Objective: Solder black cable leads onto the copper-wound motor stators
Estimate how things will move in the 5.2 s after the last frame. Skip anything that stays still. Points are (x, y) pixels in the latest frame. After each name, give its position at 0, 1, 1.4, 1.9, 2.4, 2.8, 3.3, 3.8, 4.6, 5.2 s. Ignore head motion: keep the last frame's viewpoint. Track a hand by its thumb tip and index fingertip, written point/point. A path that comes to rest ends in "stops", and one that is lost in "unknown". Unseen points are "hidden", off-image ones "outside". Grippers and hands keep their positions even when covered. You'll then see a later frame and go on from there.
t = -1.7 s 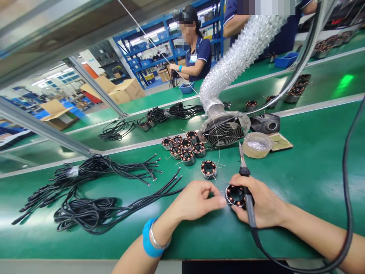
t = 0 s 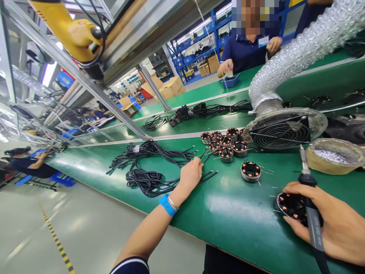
soldering iron: (311, 209) (344, 216) (335, 210) (313, 203) (308, 203) (298, 203) (290, 203) (291, 203) (313, 204) (307, 203)
copper-wound motor stator: (294, 207) (300, 207) (297, 205) (290, 199) (289, 197) (285, 199) (278, 200) (281, 199) (287, 197) (284, 195)
black cable: (201, 160) (269, 190) (270, 196) (267, 192) (262, 182) (266, 186) (260, 192) (265, 191) (264, 187) (256, 185)
left hand: (200, 165)/(199, 165) (253, 191)/(250, 198) (249, 195)/(247, 199) (271, 185)/(266, 197) (260, 180)/(257, 188) (268, 180)/(263, 192) (262, 198)/(269, 202) (267, 200)/(268, 206) (267, 189)/(259, 197) (265, 189)/(259, 196)
right hand: (284, 208)/(283, 190) (302, 208)/(307, 184) (298, 197)/(303, 183) (279, 190)/(280, 184) (274, 192)/(280, 182) (273, 193)/(275, 188) (266, 195)/(261, 186) (271, 195)/(262, 180) (285, 191)/(275, 183) (278, 192)/(272, 181)

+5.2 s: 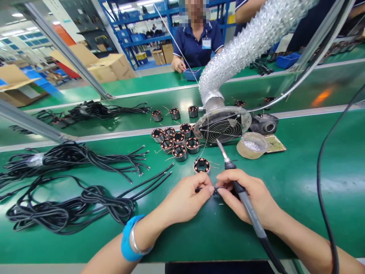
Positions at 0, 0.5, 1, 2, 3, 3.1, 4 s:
soldering iron: (242, 195) (249, 195) (286, 194) (281, 191) (276, 209) (274, 214) (275, 205)
black cable: (205, 189) (213, 189) (204, 182) stops
left hand: (213, 187)/(209, 195) (221, 184)/(211, 190) (213, 182)/(212, 188) stops
right hand: (223, 189)/(218, 181) (223, 183)/(221, 182) (258, 186)/(251, 170) (256, 183)/(251, 181) (250, 198)/(244, 191) (248, 203)/(242, 195) (251, 195)/(246, 182)

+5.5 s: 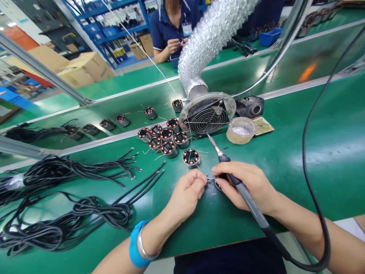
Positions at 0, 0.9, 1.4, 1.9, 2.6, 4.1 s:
soldering iron: (241, 188) (274, 193) (276, 209) (278, 203) (277, 209) (266, 195)
right hand: (221, 177)/(213, 174) (251, 189)/(243, 183) (251, 201)/(241, 192) (255, 197)/(245, 184) (255, 202)/(241, 193) (240, 179)/(239, 165)

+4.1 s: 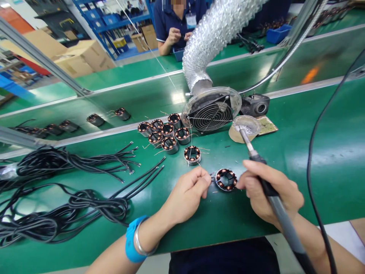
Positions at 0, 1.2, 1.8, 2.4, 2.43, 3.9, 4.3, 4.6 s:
soldering iron: (272, 196) (240, 192) (247, 190) (248, 196) (248, 196) (242, 200) (242, 202) (275, 210)
black cable: (210, 180) (200, 184) (203, 185) (210, 182) (210, 182) (206, 178) (205, 177) (203, 179)
thin silver solder wire: (172, 82) (166, 90) (163, 88) (151, 93) (151, 94) (145, 102) (145, 99) (145, 98)
left hand: (209, 175)/(206, 189) (207, 183)/(205, 188) (209, 184)/(210, 184) (217, 180)/(207, 191) (217, 180)/(207, 190) (212, 177)/(204, 188) stops
right hand: (244, 178)/(244, 164) (214, 178)/(210, 173) (223, 176)/(219, 172) (226, 187)/(219, 178) (226, 186)/(219, 178) (221, 185)/(219, 173) (224, 184)/(216, 174) (246, 190)/(239, 171)

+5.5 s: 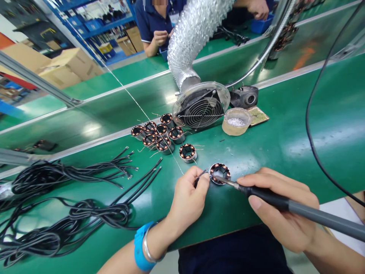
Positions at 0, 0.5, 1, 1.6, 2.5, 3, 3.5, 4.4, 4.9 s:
soldering iron: (279, 202) (277, 214) (286, 210) (270, 154) (237, 177) (236, 178) (234, 178) (230, 182) (249, 170)
copper-wound motor stator: (220, 174) (220, 174) (220, 174) (220, 174) (220, 174) (219, 173) (217, 175) (217, 185) (227, 210)
copper-wound motor stator: (188, 153) (188, 153) (188, 153) (188, 153) (188, 153) (188, 153) (188, 153) (188, 153) (196, 161)
black cable: (198, 178) (198, 178) (198, 178) (198, 178) (199, 178) (203, 177) (194, 178) (201, 196) (188, 200)
thin silver solder wire: (136, 103) (137, 103) (138, 103) (135, 101) (132, 86) (142, 83) stops
left hand: (207, 173)/(204, 186) (207, 174)/(204, 186) (208, 174)/(203, 186) (208, 173)/(203, 185) (218, 178)/(211, 184) (207, 174)/(200, 180) (208, 172)/(206, 182) (204, 209)/(219, 192) (195, 156)/(200, 149)
right hand: (253, 192)/(241, 185) (253, 201)/(238, 194) (257, 198)/(245, 185) (251, 142)/(248, 130) (222, 174)/(217, 172) (220, 176)/(216, 173) (217, 177)/(212, 172) (217, 174)/(209, 174) (228, 171)/(221, 158)

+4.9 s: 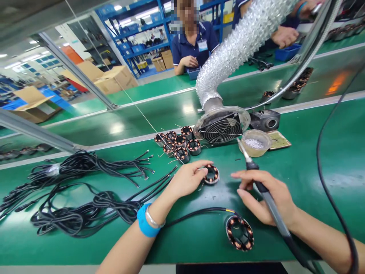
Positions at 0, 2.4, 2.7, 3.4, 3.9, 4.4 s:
soldering iron: (265, 195) hidden hidden (258, 190) (244, 184) (236, 184)
copper-wound motor stator: (210, 174) hidden hidden (227, 189) (231, 187) (227, 185)
black cable: (200, 212) (76, 261) (206, 206) stops
black cable: (160, 185) (160, 185) (166, 180) (205, 180) (212, 180) (210, 186)
left hand: (210, 169)/(215, 164) (73, 223)/(94, 208) (156, 183)/(157, 181) (197, 188)/(193, 194) (209, 180)/(209, 188) (208, 180)/(208, 194)

